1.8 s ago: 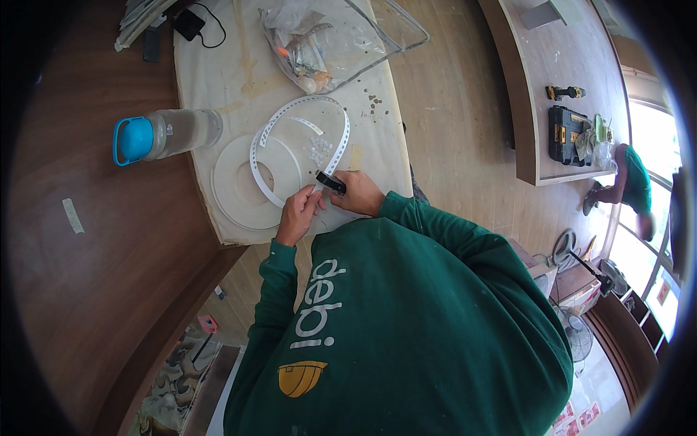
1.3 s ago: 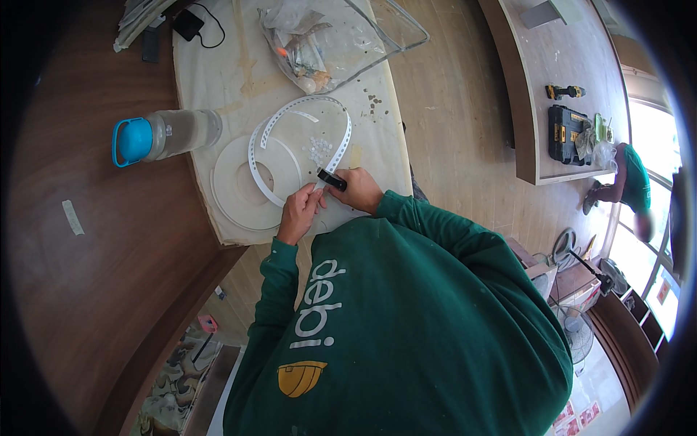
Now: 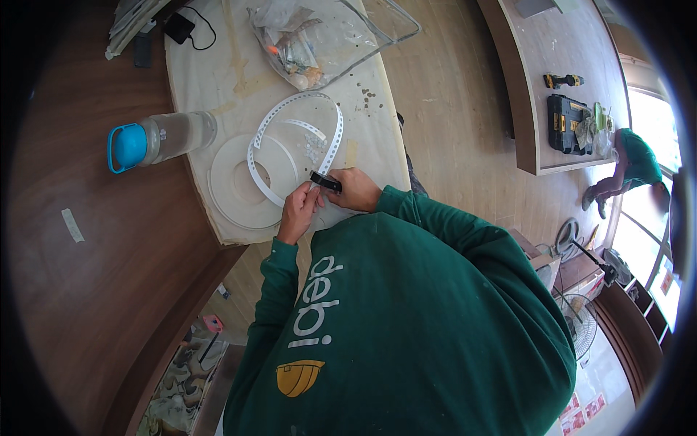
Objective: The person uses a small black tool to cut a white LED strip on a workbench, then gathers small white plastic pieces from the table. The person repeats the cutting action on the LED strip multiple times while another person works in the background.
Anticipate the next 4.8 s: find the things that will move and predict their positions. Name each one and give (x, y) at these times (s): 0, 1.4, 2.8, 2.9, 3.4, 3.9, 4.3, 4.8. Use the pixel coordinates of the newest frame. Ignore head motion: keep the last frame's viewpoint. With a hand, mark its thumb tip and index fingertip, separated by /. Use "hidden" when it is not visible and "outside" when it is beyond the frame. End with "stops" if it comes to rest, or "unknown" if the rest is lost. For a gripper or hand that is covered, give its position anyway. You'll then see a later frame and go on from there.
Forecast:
white perforated strip: (339, 130) (340, 130) (311, 130) (308, 118) (252, 138) (245, 138) (249, 139) (251, 144)
black hand punch tool: (326, 182) (326, 181) (366, 140) (370, 133) (365, 137) (391, 131) stops
left hand: (317, 187)/(321, 196) (318, 187)/(322, 195) (286, 178)/(284, 171) (283, 177)/(280, 169) (276, 175)/(272, 171) stops
right hand: (330, 194)/(330, 182) (329, 195)/(331, 184) (374, 148)/(366, 122) (376, 142)/(370, 117) (359, 143)/(350, 118) (340, 158)/(318, 142) (343, 170)/(322, 144) (336, 158)/(322, 128)

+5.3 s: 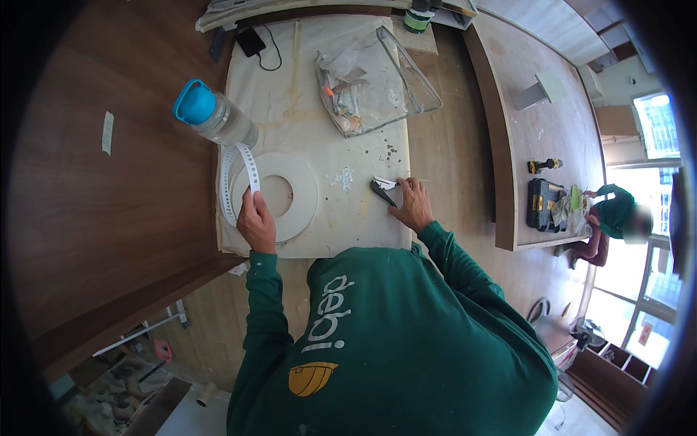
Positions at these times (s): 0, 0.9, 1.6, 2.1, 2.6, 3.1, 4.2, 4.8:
white perforated strip: (249, 163) (294, 177) (311, 155) (327, 143) (333, 149) (329, 148) (339, 153) (346, 154)
black hand punch tool: (383, 190) (379, 195) (326, 198) (323, 197) (323, 197) (323, 198) (331, 194) (335, 191)
left hand: (257, 197)/(252, 189) (278, 216)/(283, 203) (296, 206)/(297, 197) (297, 211)/(300, 200) (299, 209)/(303, 201) (303, 208)/(307, 203) (309, 205)/(311, 201) (316, 203)/(318, 200)
right hand: (392, 208)/(400, 180) (373, 212)/(366, 200) (325, 212)/(321, 195) (333, 207)/(325, 188) (330, 208)/(330, 193) (328, 208)/(330, 195) (328, 204)/(335, 198) (331, 201)/(340, 200)

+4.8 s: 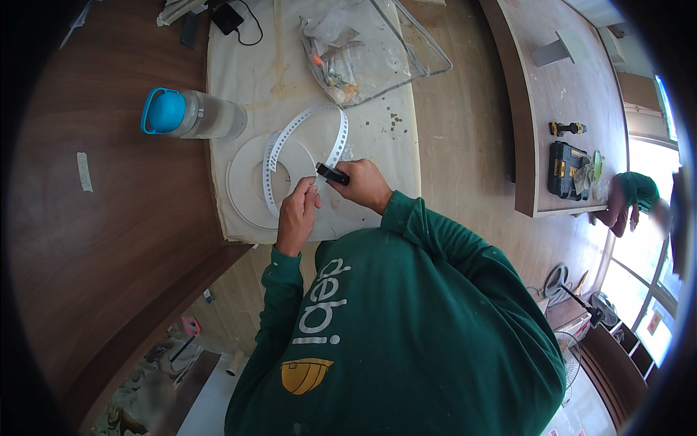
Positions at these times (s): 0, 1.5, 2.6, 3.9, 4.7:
left hand: (314, 187)/(316, 183) (318, 186)/(323, 181) (320, 184)/(329, 190) stops

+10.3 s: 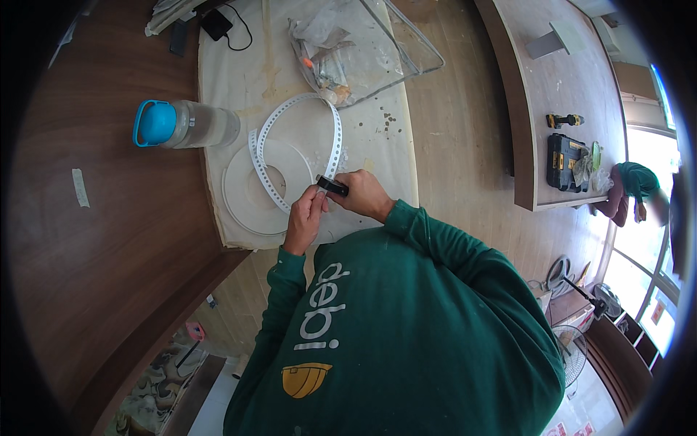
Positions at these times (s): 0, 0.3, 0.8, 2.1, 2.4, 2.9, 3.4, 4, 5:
left hand: (321, 194)/(322, 200) (323, 191)/(324, 198) (323, 191)/(329, 195) (323, 196)/(326, 196) (317, 195)/(323, 191) (317, 196)/(323, 192) (318, 196)/(324, 193) (318, 196)/(324, 191) (322, 187)/(327, 184)

